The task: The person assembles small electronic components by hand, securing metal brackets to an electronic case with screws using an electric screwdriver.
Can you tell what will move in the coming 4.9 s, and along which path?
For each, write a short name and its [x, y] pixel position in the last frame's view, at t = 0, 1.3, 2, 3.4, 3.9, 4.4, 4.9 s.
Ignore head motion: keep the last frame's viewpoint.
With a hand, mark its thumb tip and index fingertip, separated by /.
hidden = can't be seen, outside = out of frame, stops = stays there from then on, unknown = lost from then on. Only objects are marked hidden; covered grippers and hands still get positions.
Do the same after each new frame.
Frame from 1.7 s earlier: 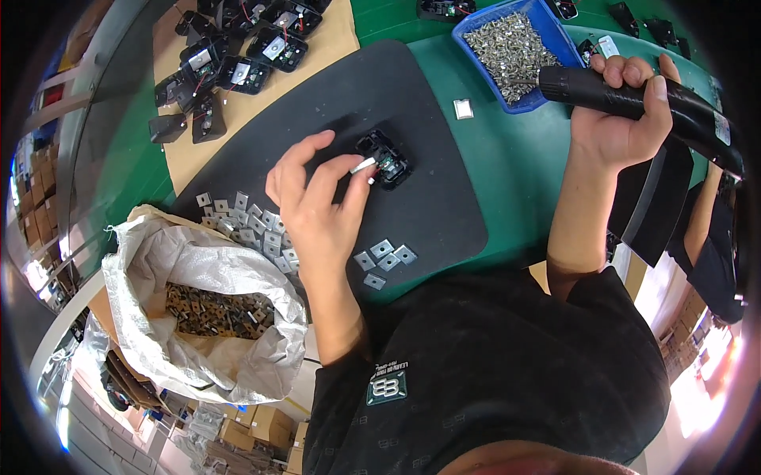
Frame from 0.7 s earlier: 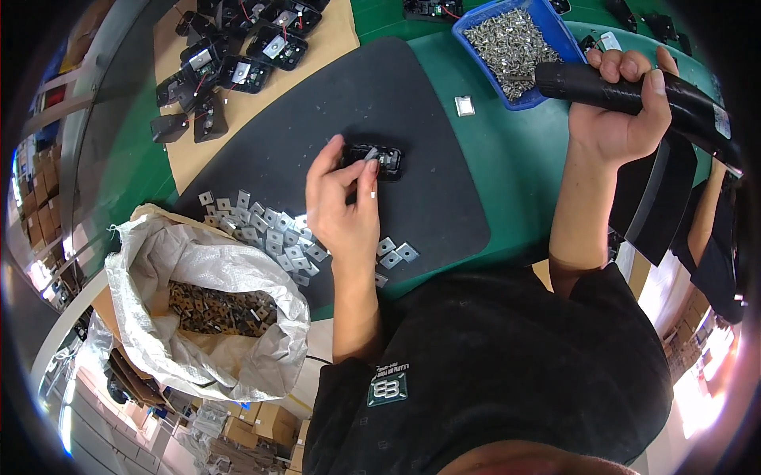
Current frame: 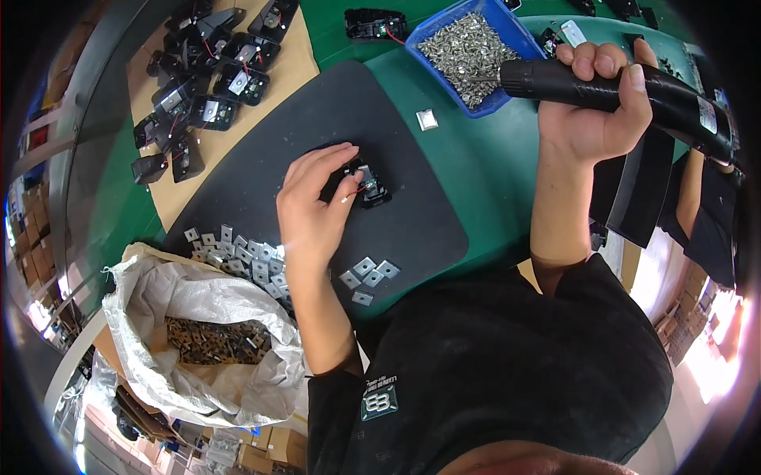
black electric screwdriver: [615, 91] [631, 122] [586, 203] [440, 127] [423, 164] [521, 125] [541, 122]
black electronic case: [366, 183] hidden [343, 177] [360, 182] [361, 177] [200, 158] [171, 173]
small silver screw: hidden [478, 98] [397, 230] hidden hidden hidden hidden
left hand: [357, 177]/[346, 146] [476, 125]/[466, 112] [421, 220]/[392, 217] [387, 203]/[355, 147] [387, 198]/[350, 142] [226, 133]/[185, 153] [255, 198]/[230, 181]
right hand: [641, 87]/[638, 45] [709, 168]/[707, 112] [701, 258]/[699, 128] [425, 149]/[404, 52] [425, 218]/[391, 109] [500, 130]/[506, 49] [551, 117]/[542, 40]

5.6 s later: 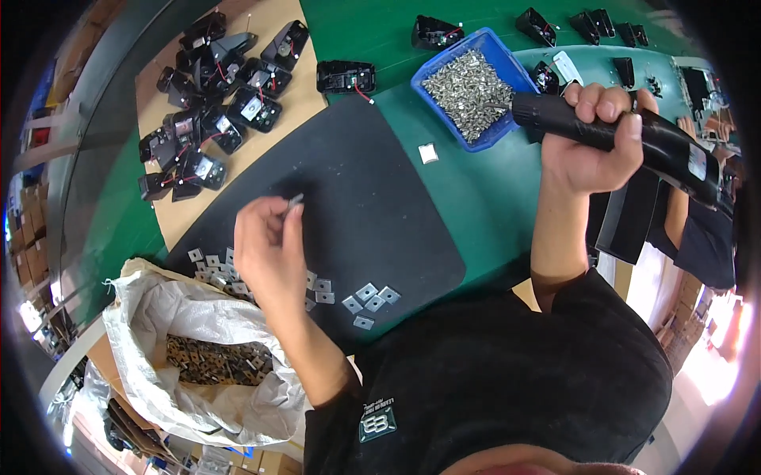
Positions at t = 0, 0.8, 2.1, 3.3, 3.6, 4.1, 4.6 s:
black electric screwdriver: [616, 133] [599, 114] [603, 112] [602, 131] [589, 143] [581, 151] [568, 164]
black electronic case: [346, 77] [348, 81] [333, 204] [333, 204] [333, 204] [333, 204] hidden
square metal bracket: [294, 203] [342, 79] [334, 201] [328, 205] [326, 206] [326, 206] hidden
small silver screw: hidden hidden hidden [472, 126] [441, 159] [430, 176] [407, 199]
left hand: [291, 206]/[279, 206] [337, 85]/[325, 88] [329, 209]/[315, 201] [366, 193]/[342, 165] [441, 177]/[422, 155] [434, 185]/[424, 167] [421, 196]/[409, 192]
right hand: [632, 124]/[644, 87] [593, 98]/[605, 67] [641, 113]/[637, 74] [656, 128]/[648, 88] [652, 154]/[642, 97] [650, 160]/[632, 97] [645, 172]/[624, 101]

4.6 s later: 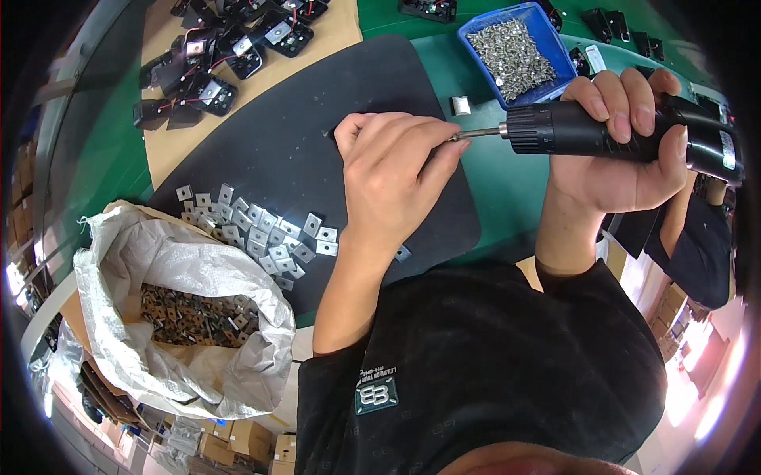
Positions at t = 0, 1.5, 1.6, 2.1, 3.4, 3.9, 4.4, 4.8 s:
black electric screwdriver: [618, 131] [508, 78] [490, 75] [455, 86] [631, 117] [634, 87] [624, 76] [636, 116]
black electronic case: hidden [380, 141] [379, 139] [381, 139] [279, 57] [249, 32] stops
square metal bracket: hidden [378, 132] [380, 131] [382, 129] [277, 54] [247, 34] stops
square metal bracket: hidden hidden hidden hidden hidden hidden [318, 228] [341, 138]
small silver screw: [454, 137] [354, 143] [345, 142] hidden hidden hidden hidden hidden
left hand: [456, 143]/[447, 135] [391, 169]/[363, 103] [393, 168]/[367, 102] [394, 165]/[367, 100] [305, 69]/[253, 35] [311, 98]/[262, 75] [328, 234]/[308, 217] [355, 141]/[333, 143]
right hand: [684, 152]/[671, 89] [532, 66]/outside [493, 62]/outside [454, 85]/[456, 4] [645, 114]/[662, 75] [632, 62]/[650, 52] [666, 83]/[662, 62] [671, 129]/[678, 90]

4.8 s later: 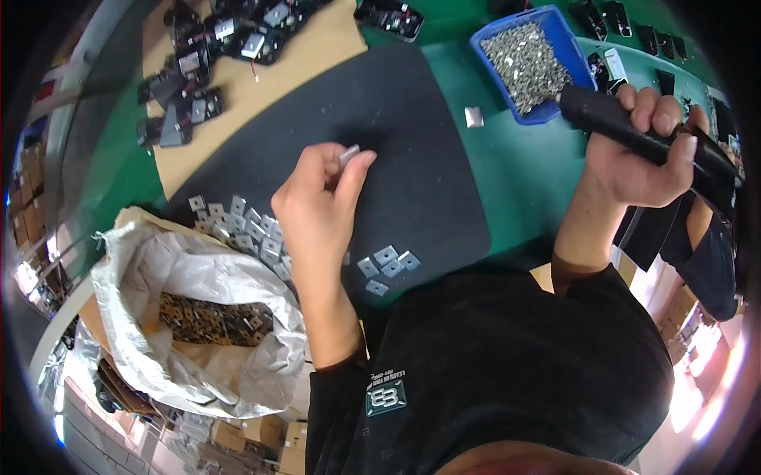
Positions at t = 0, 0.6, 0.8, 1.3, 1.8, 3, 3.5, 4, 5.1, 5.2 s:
black electric screwdriver: [652, 137] [658, 152] [661, 153] [663, 161] [649, 165] [660, 180] [675, 190] [661, 228] [632, 252] [633, 244]
black electronic case: [389, 18] [389, 18] [389, 18] [376, 20] [384, 177] [391, 180] stops
square metal bracket: [348, 154] [352, 13] [365, 21] [368, 20] [385, 173] hidden hidden hidden [392, 178] [392, 178]
left hand: [362, 158]/[340, 160] [352, 24]/[331, 27] [360, 31]/[346, 29] [356, 22]/[336, 2] [371, 178]/[358, 153] [506, 133]/[501, 122] [538, 119]/[552, 87] [464, 215]/[472, 161] [457, 225]/[466, 190] [456, 228]/[464, 194]
right hand: [688, 154]/[698, 112] [671, 164]/[691, 113] [669, 167]/[689, 115] [672, 176]/[695, 123] [680, 193]/[697, 123] [710, 215]/[722, 156] [701, 209]/[714, 157] [684, 264]/[700, 154] [647, 287]/[660, 151] [650, 278]/[658, 144]

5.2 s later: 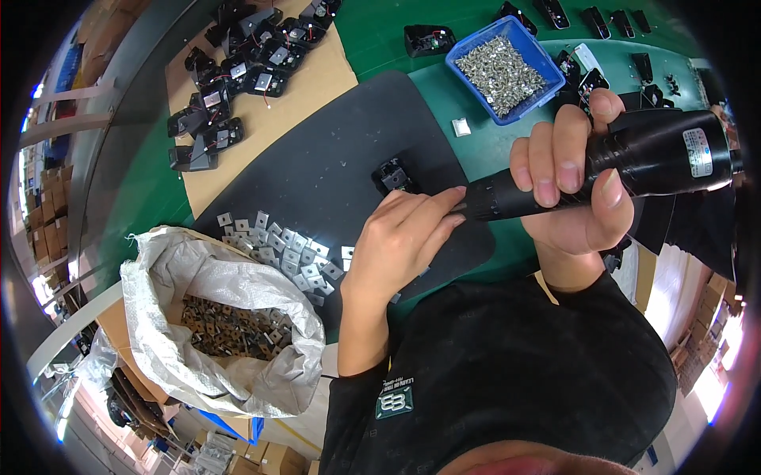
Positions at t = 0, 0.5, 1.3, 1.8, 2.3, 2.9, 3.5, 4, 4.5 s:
black electric screwdriver: [594, 170] [591, 179] [573, 186] [566, 188] [544, 163] [496, 139] [479, 140] [575, 106] [622, 91]
black electronic case: [395, 177] [395, 177] [395, 177] [395, 177] [395, 177] [401, 185] [399, 180] [379, 147] [266, 106]
square metal bracket: [396, 178] [396, 178] [396, 178] [396, 178] [396, 178] [396, 176] [395, 174] [372, 143] [269, 104]
small silver screw: hidden hidden hidden [423, 221] [404, 202] [371, 179] hidden hidden hidden
left hand: [456, 221]/[458, 186] [445, 219]/[446, 179] [446, 222]/[438, 182] [443, 223]/[432, 178] [417, 234]/[391, 178] [416, 208]/[385, 151] [415, 208]/[388, 152] [393, 172]/[359, 118] [387, 232]/[364, 208]
right hand: [621, 194]/[591, 81] [640, 204]/[613, 91] [644, 218]/[622, 111] [636, 222]/[614, 111] [589, 184]/[560, 93] [477, 155]/[478, 82] [411, 174]/[437, 123] [608, 118]/[590, 27] [625, 79]/[630, 50]

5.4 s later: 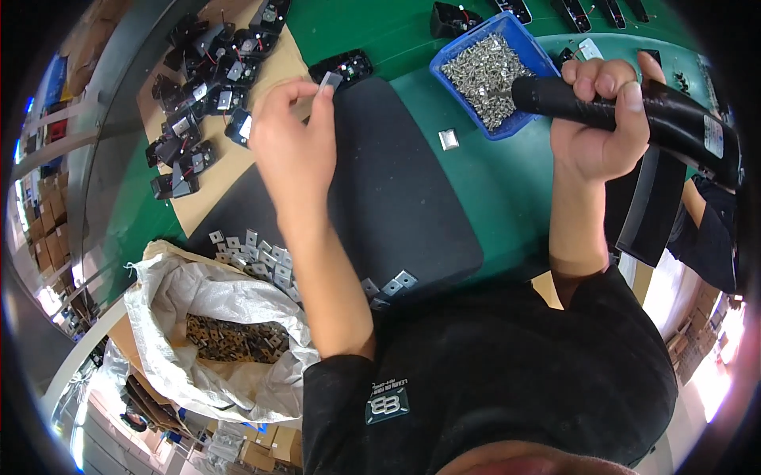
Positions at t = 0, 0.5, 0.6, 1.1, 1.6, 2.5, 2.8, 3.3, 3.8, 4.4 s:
black electric screwdriver: [624, 110] [633, 118] [634, 118] [625, 119] [627, 119] [629, 126] [633, 132] [630, 134] [643, 151] [645, 151]
black electronic case: [342, 69] [323, 63] [302, 91] [366, 188] [353, 173] [370, 170] [364, 183] [407, 206] stops
square metal bracket: [331, 82] [316, 74] [296, 103] [349, 191] [330, 197] [367, 195] [359, 202] [355, 214] [391, 236] [413, 196]
left hand: [324, 88]/[308, 92] [307, 85]/[296, 85] [289, 119]/[280, 117] [339, 200]/[330, 190] [325, 208]/[316, 203] [361, 202]/[351, 196] [357, 206]/[347, 197] [352, 220]/[343, 213] [386, 242]/[377, 233] [407, 207]/[400, 200]
right hand: [636, 104]/[643, 58] [647, 116]/[651, 66] [649, 121]/[653, 70] [660, 116]/[655, 69] [669, 125]/[663, 78] [655, 126]/[653, 77] [659, 130]/[658, 87] [659, 134]/[660, 88] [680, 160]/[681, 114] [685, 162]/[685, 112]

